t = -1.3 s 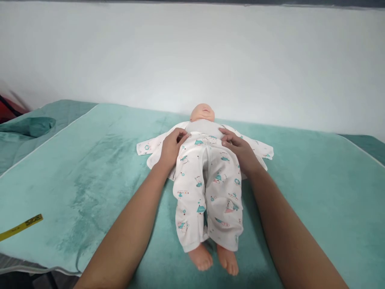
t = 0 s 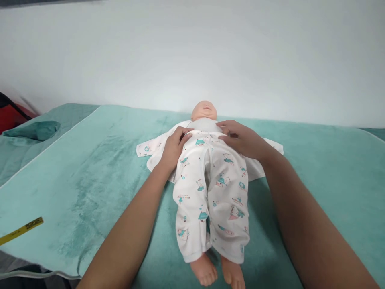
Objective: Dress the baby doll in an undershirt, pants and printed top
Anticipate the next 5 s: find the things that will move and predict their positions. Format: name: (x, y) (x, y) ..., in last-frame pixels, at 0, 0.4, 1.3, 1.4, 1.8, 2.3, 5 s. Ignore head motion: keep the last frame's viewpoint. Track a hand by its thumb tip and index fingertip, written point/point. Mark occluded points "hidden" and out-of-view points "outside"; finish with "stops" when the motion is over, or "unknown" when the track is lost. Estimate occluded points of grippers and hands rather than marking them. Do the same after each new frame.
white printed baby pants: (210, 185) (210, 175) (210, 173) (210, 173) (209, 172) (208, 170) (208, 166)
left hand: (191, 134)/(189, 139) (187, 121)/(186, 126) (188, 121)/(185, 123) (189, 121)/(186, 124) (190, 123)/(194, 122) (183, 139)/(189, 134) unknown
right hand: (220, 137)/(227, 142) (218, 123)/(225, 126) (218, 121)/(223, 125) (218, 120)/(223, 125) (219, 123)/(217, 122) (231, 139)/(227, 136) (222, 144)/(223, 146)

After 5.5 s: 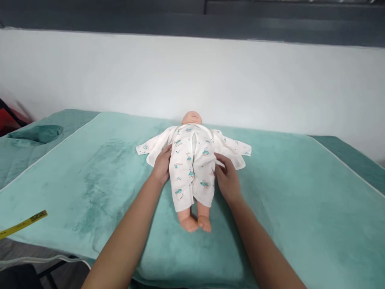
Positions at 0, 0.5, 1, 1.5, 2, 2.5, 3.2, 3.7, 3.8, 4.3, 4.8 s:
white printed baby pants: (193, 163) (192, 167) (190, 169) (189, 171) (189, 174) (192, 169) (196, 174) (195, 181) (195, 178) (193, 171) (195, 173)
left hand: (179, 151)/(179, 146) (174, 225)/(179, 204) (183, 229)/(179, 212) (181, 231)/(177, 219) (175, 230)/(165, 229) (195, 235)/(201, 213) (211, 230)/(207, 224) (193, 238)/(198, 236) (169, 207)/(175, 202) (179, 174)/(184, 162) (183, 174)/(186, 163)
right hand: (215, 166)/(214, 156) (194, 207)/(189, 204) (191, 215)/(187, 215) (189, 229)/(187, 229) (186, 241)/(182, 243) (209, 210)/(207, 203) (224, 229)/(217, 225) (227, 252)/(225, 256) (228, 234)/(226, 241) (202, 174)/(200, 167) (207, 179)/(201, 172)

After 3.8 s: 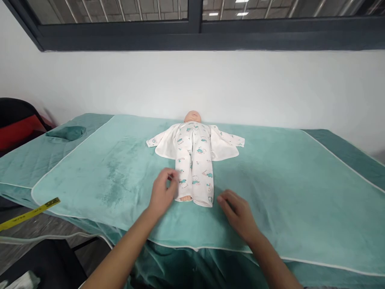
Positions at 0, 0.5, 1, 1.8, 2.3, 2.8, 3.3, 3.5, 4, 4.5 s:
white printed baby top: (168, 143) (168, 143) (168, 143) (168, 143) (168, 143) (168, 143) (217, 149) (217, 148) (217, 143) (202, 142)
left hand: (175, 180)/(179, 177) (182, 161)/(186, 152) (185, 160)/(187, 152) (185, 158)/(186, 148) (182, 160)/(185, 156) (174, 170)/(178, 170) (158, 148)/(155, 147) (161, 149)/(159, 149) stops
right hand: (219, 199)/(219, 205) (201, 160)/(199, 155) (205, 165)/(200, 160) (197, 164)/(196, 162) (198, 164)/(196, 162) (216, 171)/(210, 173) (225, 164)/(219, 166) (224, 149)/(225, 145) (211, 124)/(215, 133) (187, 124)/(188, 129)

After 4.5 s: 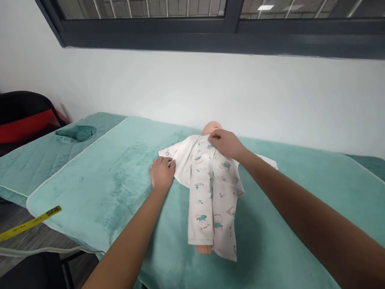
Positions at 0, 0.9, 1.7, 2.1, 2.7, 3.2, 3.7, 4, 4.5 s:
white printed baby top: (224, 161) (206, 157) (212, 152) (214, 160) stops
left hand: (173, 162)/(172, 161) (169, 162)/(170, 159) (214, 170)/(225, 173) (203, 148)/(207, 149) (213, 134)/(217, 134) (214, 135)/(216, 139) (217, 134)/(219, 136) stops
right hand: (211, 140)/(211, 145) (202, 139)/(202, 140) (223, 142)/(222, 139) (223, 140)/(223, 144) (222, 141)/(223, 144) (225, 135)/(222, 137) (221, 135)/(220, 136) (220, 136)/(218, 135) (216, 139)/(212, 140)

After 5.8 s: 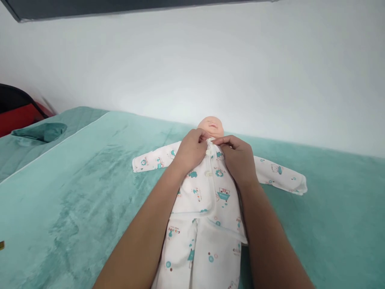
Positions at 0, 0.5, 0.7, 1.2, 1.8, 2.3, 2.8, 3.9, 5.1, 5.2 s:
left hand: (205, 143)/(211, 141) (208, 137)/(211, 142) (212, 139)/(211, 144) (207, 139)/(208, 143) (210, 136)/(211, 139) (203, 154)/(209, 155) (206, 153)/(207, 158) (209, 151)/(207, 156) (209, 149)/(209, 150) (209, 150)/(209, 149)
right hand: (223, 146)/(214, 144) (225, 148)/(213, 144) (225, 148)/(213, 145) (227, 148)/(216, 144) (224, 147)/(215, 145) (212, 156)/(222, 163) (213, 167)/(216, 170) (216, 152)/(220, 164) (213, 157)/(216, 163) (213, 156)/(215, 163)

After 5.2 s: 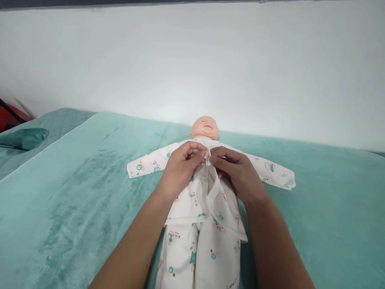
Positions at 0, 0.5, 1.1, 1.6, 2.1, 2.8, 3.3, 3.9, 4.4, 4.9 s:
left hand: (207, 153)/(206, 152) (206, 153)/(209, 153) (204, 164)/(209, 152) (204, 157)/(208, 154) (205, 166)/(207, 155) (201, 164)/(204, 158) (203, 161)/(204, 150) (203, 162)/(203, 153) (206, 164)/(203, 154) (204, 167)/(199, 159)
right hand: (211, 158)/(212, 165) (209, 159)/(211, 157) (209, 163)/(210, 156) (210, 161)/(209, 156) (212, 165)/(211, 156) (212, 163)/(210, 157) (211, 158)/(209, 156) stops

